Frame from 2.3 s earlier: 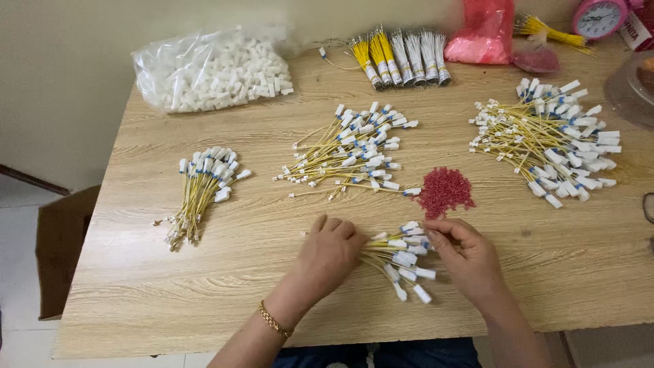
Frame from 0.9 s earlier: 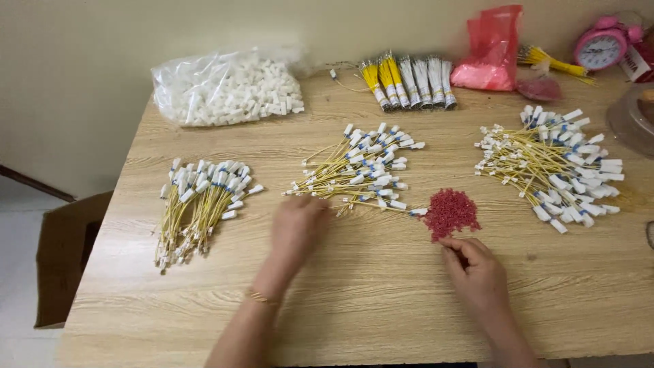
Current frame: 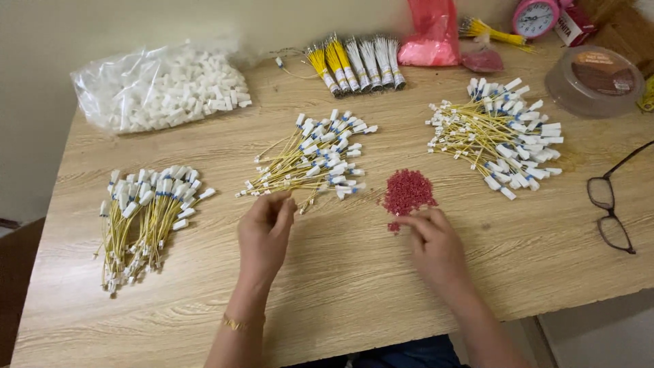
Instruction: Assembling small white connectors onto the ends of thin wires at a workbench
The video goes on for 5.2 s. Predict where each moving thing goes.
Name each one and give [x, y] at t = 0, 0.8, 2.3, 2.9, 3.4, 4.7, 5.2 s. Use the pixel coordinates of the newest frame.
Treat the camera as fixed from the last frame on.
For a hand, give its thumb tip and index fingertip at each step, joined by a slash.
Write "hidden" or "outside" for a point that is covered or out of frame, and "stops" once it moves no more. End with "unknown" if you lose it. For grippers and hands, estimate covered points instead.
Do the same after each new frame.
yellow wire with white connector: [325, 189] [338, 229] [335, 238] [338, 237] [337, 237] [333, 249] [325, 257]
left hand: [290, 203]/[288, 193] [308, 253]/[309, 248] [298, 257]/[289, 243] [301, 255]/[292, 243] [302, 255]/[294, 243] [303, 262]/[295, 242] [295, 265]/[287, 240]
right hand: [415, 232]/[397, 222] [393, 234]/[400, 234] [318, 254]/[313, 251] [315, 262]/[313, 256] [319, 256]/[315, 246] [308, 260]/[308, 259] [310, 262]/[300, 261]

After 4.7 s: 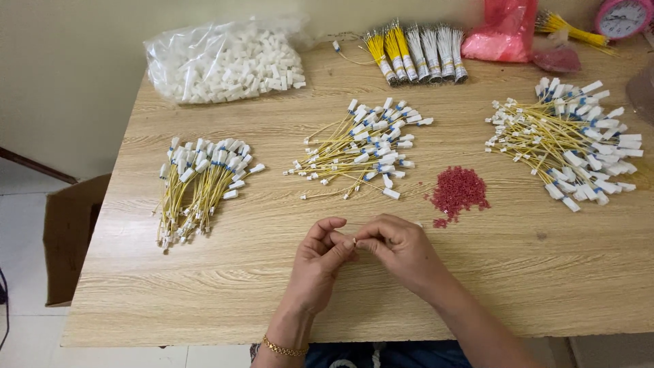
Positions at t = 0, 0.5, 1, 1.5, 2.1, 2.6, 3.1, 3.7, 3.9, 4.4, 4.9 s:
yellow wire with white connector: [383, 235] [375, 242] [380, 243] [368, 245] stops
yellow wire with white connector: [340, 192] [340, 192] [340, 192] [340, 192] [342, 190] [350, 181] [356, 202] [357, 223] [348, 228] [367, 236] [370, 240]
left hand: [351, 243]/[343, 224] [343, 245]/[337, 220] [343, 248]/[343, 228] [297, 208]/[296, 195] [307, 198]/[305, 195] [308, 191]/[307, 186] [319, 204]/[320, 201] [324, 228]/[324, 221] [331, 230]/[332, 224] [338, 237]/[331, 222] [345, 240]/[337, 223]
right hand: [358, 242]/[358, 240] [359, 245]/[349, 242] [353, 248]/[343, 246] [448, 220]/[443, 212] [425, 184]/[426, 181] [417, 177]/[423, 181] [373, 229]/[362, 219] [368, 230]/[362, 217] [357, 238]/[354, 230] [355, 243]/[349, 232] [352, 241]/[344, 234]

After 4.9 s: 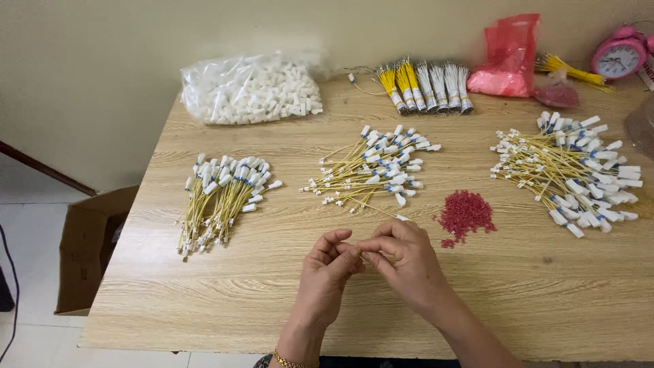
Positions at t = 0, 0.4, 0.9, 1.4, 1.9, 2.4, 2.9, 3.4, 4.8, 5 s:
yellow wire with white connector: [380, 251] [386, 254] [385, 252] [381, 251] [381, 255] [383, 259] [386, 274] stops
yellow wire with white connector: [377, 210] [377, 210] [377, 210] [377, 210] [377, 210] [377, 210] [377, 210] [377, 210] [391, 238] [396, 238]
left hand: [356, 251]/[349, 235] [357, 256]/[349, 238] [356, 253]/[350, 235] [357, 252]/[353, 237] [336, 251]/[344, 244] [344, 256]/[343, 252] [348, 213]/[352, 202] [338, 203]/[335, 195] [329, 214]/[331, 209] [336, 220]/[320, 198]
right hand: [363, 252]/[356, 244] [364, 256]/[364, 252] [368, 255]/[364, 250] [364, 253]/[353, 247] [442, 217]/[436, 215] [430, 223]/[435, 219] [432, 221]/[435, 219] [436, 228]/[437, 221] [410, 244]/[407, 243] [417, 249]/[415, 246]

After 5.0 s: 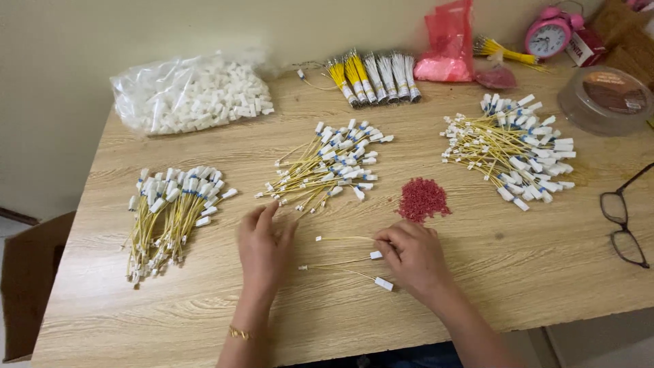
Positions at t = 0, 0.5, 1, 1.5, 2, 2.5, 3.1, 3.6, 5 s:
yellow wire with white connector: [356, 237] [344, 232] [342, 228] [342, 228] [340, 228] [347, 234] [342, 242] [347, 247] [343, 258]
left hand: [296, 225]/[276, 205] [307, 240]/[309, 233] [310, 241]/[311, 234] [309, 240]/[311, 234] [308, 239]/[311, 234] [316, 248]/[316, 239] [316, 251]/[311, 237] [321, 253]/[315, 236] [290, 246]/[292, 243]
right hand: [378, 244]/[376, 242] [387, 214]/[388, 212] [388, 198]/[395, 202] [388, 196]/[391, 195] [379, 199]/[382, 206] [340, 246]/[332, 235] [324, 249]/[318, 244] [325, 253]/[325, 252] [396, 212]/[399, 207]

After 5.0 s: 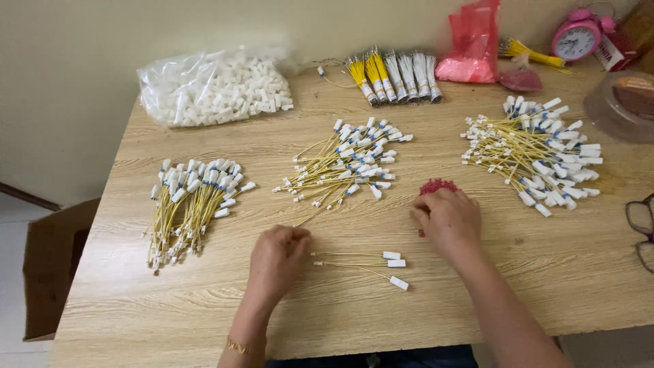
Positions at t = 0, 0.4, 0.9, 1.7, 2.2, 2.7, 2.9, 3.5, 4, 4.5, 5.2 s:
yellow wire with white connector: [323, 209] [323, 209] [321, 211] [309, 223] [331, 225] [351, 220] [355, 218] [351, 219] [351, 220] [365, 230] [362, 241]
left hand: [307, 241]/[308, 238] [306, 225]/[302, 222] [297, 231]/[291, 229] [280, 230]/[279, 225] [305, 234]/[304, 224] [322, 238]/[323, 231] [323, 237]/[324, 229] [318, 235]/[320, 228] [322, 236]/[324, 228] [331, 245]/[324, 232] [336, 248]/[328, 232]
right hand: [413, 211]/[417, 206] [411, 210]/[413, 208] [416, 205]/[414, 203] [412, 200]/[415, 203] [408, 207]/[415, 208] [416, 196]/[419, 200] [415, 194]/[418, 200] [389, 212]/[393, 212] [378, 230]/[372, 225] [345, 244]/[342, 239] [343, 246]/[341, 244]

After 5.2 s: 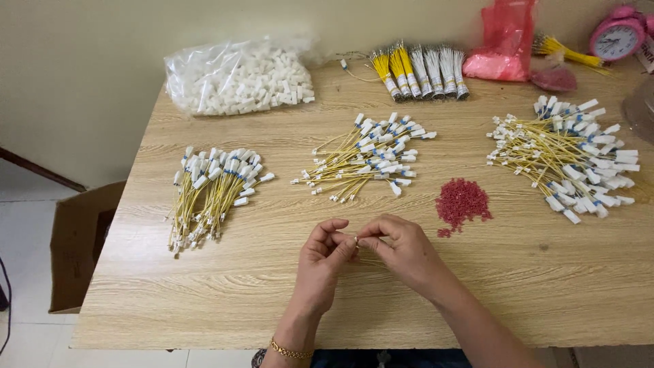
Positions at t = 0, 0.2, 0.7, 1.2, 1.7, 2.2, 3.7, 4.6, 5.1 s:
yellow wire with white connector: [381, 236] [381, 237] [379, 242] [357, 241] [375, 250] stops
yellow wire with white connector: hidden hidden hidden hidden hidden [342, 181] [352, 203] [334, 194] [336, 195]
left hand: [353, 241]/[346, 225] [352, 240]/[347, 225] [353, 244]/[348, 225] [334, 242]/[340, 235] [324, 192]/[320, 189] [312, 190]/[314, 190] [331, 230]/[333, 221] [301, 219]/[303, 221] [293, 215]/[296, 209]
right hand: [361, 240]/[359, 237] [360, 240]/[357, 239] [362, 243]/[355, 241] [360, 235]/[352, 226] [421, 242]/[414, 233] [452, 239]/[449, 229] [436, 219]/[442, 226] [440, 219]/[444, 227] [428, 219]/[419, 219]

